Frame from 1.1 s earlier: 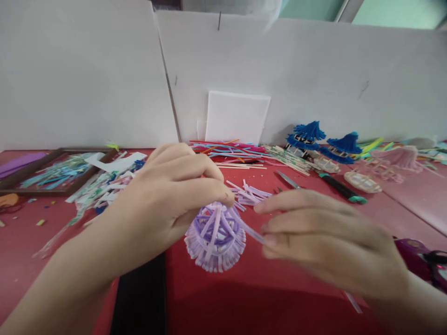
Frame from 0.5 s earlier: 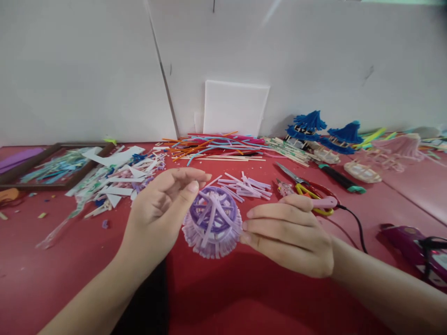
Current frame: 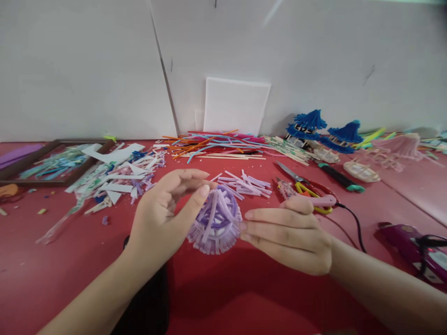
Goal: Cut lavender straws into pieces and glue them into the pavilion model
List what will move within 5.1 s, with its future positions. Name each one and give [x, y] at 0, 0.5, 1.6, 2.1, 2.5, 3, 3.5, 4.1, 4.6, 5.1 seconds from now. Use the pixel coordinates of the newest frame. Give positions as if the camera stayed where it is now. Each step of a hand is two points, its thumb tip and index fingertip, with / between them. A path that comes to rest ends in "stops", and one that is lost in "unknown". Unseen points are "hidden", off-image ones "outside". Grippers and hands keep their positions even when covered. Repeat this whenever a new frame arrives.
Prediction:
short lavender straw piece: [227, 210] [226, 212] [224, 207] [224, 207] [225, 209] [224, 210] [225, 211] [225, 201] hidden hidden
pink hot glue gun: [310, 198] [310, 198] [310, 198] [310, 198] [310, 198] [310, 198] [310, 198] [300, 199] [296, 199] [295, 198]
left hand: [210, 187]/[207, 179] [217, 171]/[216, 171] [214, 197]/[216, 195] [214, 194]/[215, 195] [212, 192]/[216, 196] [210, 194]/[216, 199] [210, 203]/[211, 196] [210, 187]/[215, 191] [214, 205]/[219, 192] [215, 202]/[218, 191]
right hand: [257, 233]/[248, 243] [258, 233]/[244, 244] [239, 222]/[240, 232] [236, 202]/[234, 204] [223, 199]/[222, 202] [222, 200]/[221, 203] [224, 194]/[218, 189] [263, 183]/[250, 177] [313, 199]/[299, 196] [281, 200]/[277, 192]

